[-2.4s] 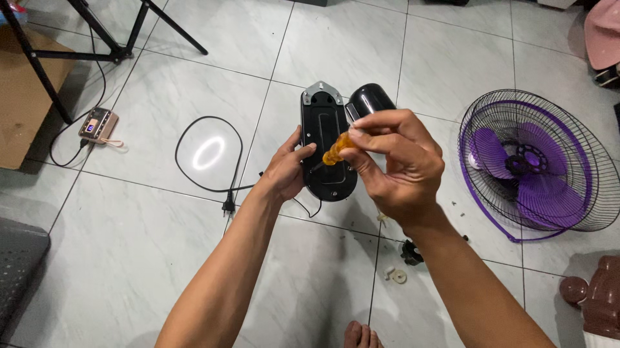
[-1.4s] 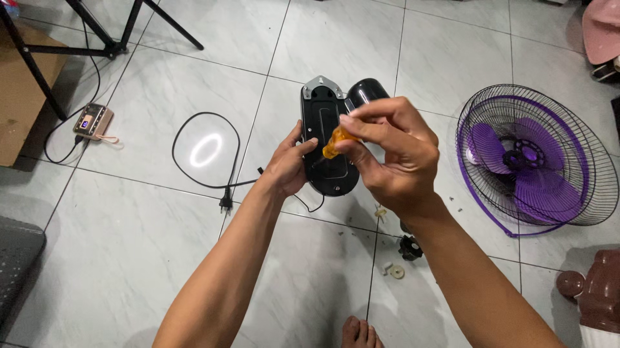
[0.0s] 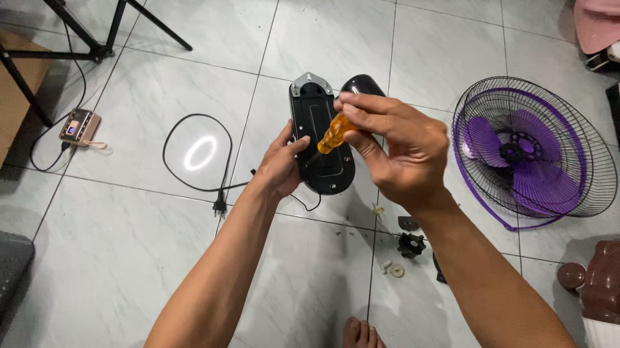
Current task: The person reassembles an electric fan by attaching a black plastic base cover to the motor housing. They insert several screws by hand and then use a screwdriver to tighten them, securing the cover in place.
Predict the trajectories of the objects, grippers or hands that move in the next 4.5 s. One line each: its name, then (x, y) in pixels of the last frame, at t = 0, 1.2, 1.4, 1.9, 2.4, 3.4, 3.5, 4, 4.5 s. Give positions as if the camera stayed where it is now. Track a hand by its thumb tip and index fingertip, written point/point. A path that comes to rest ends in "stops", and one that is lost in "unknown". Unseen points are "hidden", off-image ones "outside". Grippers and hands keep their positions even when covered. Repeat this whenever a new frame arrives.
orange-handled screwdriver: (332, 136) (336, 136) (340, 128) (394, 113) (408, 119) (396, 108) (388, 109) (377, 115) (375, 112)
left hand: (307, 138)/(306, 115) (310, 138)/(309, 114) (311, 139)/(311, 116) (309, 139)/(309, 112) (323, 153)/(298, 112) stops
right hand: (343, 135)/(345, 117) (346, 135)/(348, 116) (327, 156)/(357, 95) (366, 131)/(434, 84) (379, 132)/(451, 97) (377, 115)/(427, 69) (393, 104)/(414, 61) (380, 95)/(389, 64) (394, 91)/(390, 67)

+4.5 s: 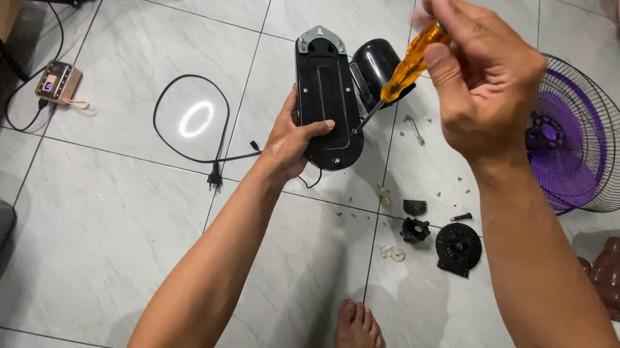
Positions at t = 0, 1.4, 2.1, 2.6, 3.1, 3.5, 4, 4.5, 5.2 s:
orange-handled screwdriver: (402, 77) (405, 87) (402, 79) (404, 83) (402, 77) (406, 80) (401, 77) (405, 65) (443, 57)
left hand: (329, 127)/(299, 84) (330, 125)/(301, 81) (329, 124)/(302, 80) (329, 124)/(300, 81) (330, 123)/(308, 78) (331, 121)/(309, 77) (331, 122)/(310, 80) (332, 120)/(311, 81) (328, 130)/(313, 93)
right hand: (428, 52)/(426, 22) (423, 55)/(430, 38) (423, 52)/(434, 22) (407, 61)/(426, 32) (422, 53)/(432, 33) (417, 52)/(441, 26) (422, 54)/(435, 29) (386, 86)/(436, 17) (412, 73)/(506, 18)

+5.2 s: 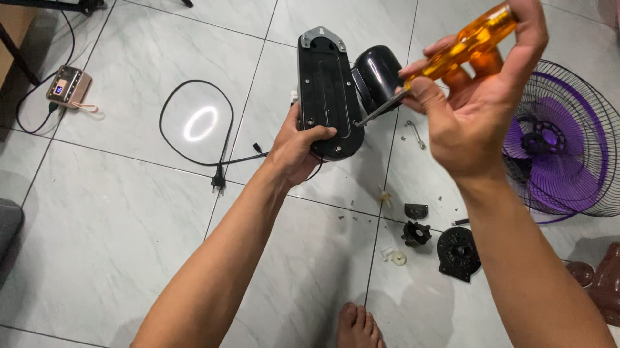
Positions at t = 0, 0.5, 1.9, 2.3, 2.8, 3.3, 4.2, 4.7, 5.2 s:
orange-handled screwdriver: (441, 64) (415, 87) (402, 85) (385, 84) (383, 82) (390, 90) (380, 94) (373, 84) (380, 88)
left hand: (330, 135)/(315, 99) (328, 133)/(316, 98) (332, 132)/(320, 93) (331, 134)/(317, 93) (331, 131)/(317, 93) (328, 132)/(303, 104) (327, 124)/(302, 95) stops
right hand: (411, 79)/(499, 26) (381, 101)/(459, 42) (369, 103)/(441, 41) (415, 60)/(412, 28) (399, 55)/(407, 23) (397, 97)/(423, 44) (383, 70)/(398, 37) (402, 43)/(400, 26) (409, 57)/(408, 34)

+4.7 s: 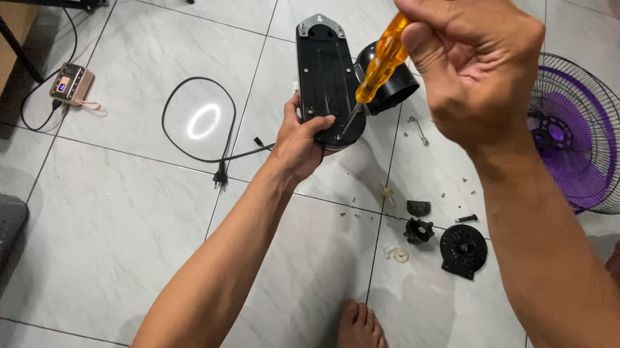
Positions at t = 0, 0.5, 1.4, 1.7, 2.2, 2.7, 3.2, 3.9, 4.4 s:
orange-handled screwdriver: (376, 75) (382, 79) (392, 81) (392, 79) (390, 74) (395, 76) (388, 70) (389, 76) (384, 73)
right hand: (405, 33)/(403, 16) (413, 47)/(411, 23) (407, 41)/(417, 14) (408, 42)/(417, 17) (414, 50)/(413, 26) (407, 50)/(409, 30) (411, 50)/(409, 32) (412, 57)/(413, 34) (358, 101)/(415, 13)

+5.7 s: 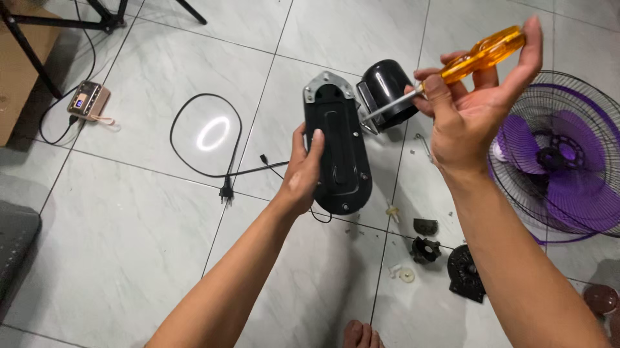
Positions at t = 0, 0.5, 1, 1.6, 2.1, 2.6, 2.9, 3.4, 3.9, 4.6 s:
black fan base with motor housing: (338, 148) (341, 165) (346, 156) stops
orange-handled screwdriver: (449, 75) (426, 67) (396, 71) (379, 78) (376, 80) (350, 66) (342, 72) (349, 75) (345, 71) (351, 75)
left hand: (317, 131)/(317, 121) (320, 137)/(321, 126) (324, 133)/(319, 118) stops
right hand: (426, 80)/(524, 43) (406, 86)/(495, 48) (369, 88)/(450, 59) (352, 93)/(422, 62) (349, 95)/(417, 62) (358, 69)/(380, 30) (353, 75)/(366, 46) (344, 79)/(364, 49) (343, 80)/(364, 47) (354, 68)/(364, 42)

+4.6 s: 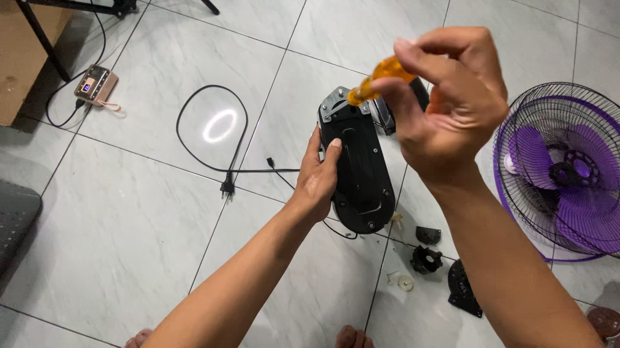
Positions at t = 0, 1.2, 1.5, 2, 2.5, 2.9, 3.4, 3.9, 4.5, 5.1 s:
orange-handled screwdriver: (371, 86) (371, 81) (369, 87) (376, 81) (433, 83) (429, 83) (423, 83) (415, 94) stops
right hand: (375, 79)/(388, 52) (387, 72)/(390, 45) (381, 85)/(392, 59) (355, 99)/(399, 42) (409, 87)/(489, 50) (406, 91)/(476, 54) (414, 93)/(465, 48) (446, 87)/(453, 77) (437, 83)/(443, 83) (436, 87)/(442, 77)

